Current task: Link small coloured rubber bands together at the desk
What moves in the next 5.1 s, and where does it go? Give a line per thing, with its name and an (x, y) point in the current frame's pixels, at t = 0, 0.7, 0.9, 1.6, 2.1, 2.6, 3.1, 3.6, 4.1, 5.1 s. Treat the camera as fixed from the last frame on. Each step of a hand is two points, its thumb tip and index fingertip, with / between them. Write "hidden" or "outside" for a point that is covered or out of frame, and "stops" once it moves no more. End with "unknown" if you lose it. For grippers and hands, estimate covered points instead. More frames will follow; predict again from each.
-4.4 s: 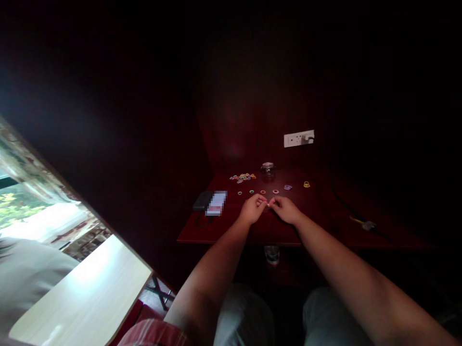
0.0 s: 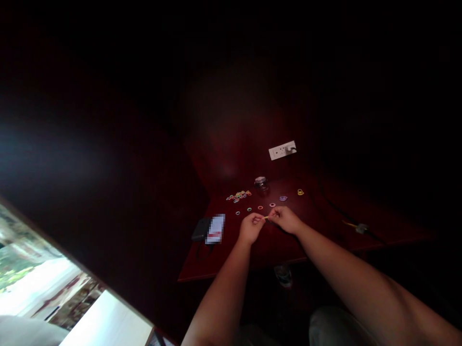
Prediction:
right hand: (267, 218)/(270, 220) (268, 217)/(271, 219) (269, 215)/(272, 219) (268, 213)/(274, 220) (270, 210)/(273, 217) (270, 209)/(274, 217) (271, 205)/(276, 214) (269, 211)/(273, 214) (269, 214)/(273, 218) (272, 217)/(271, 219)

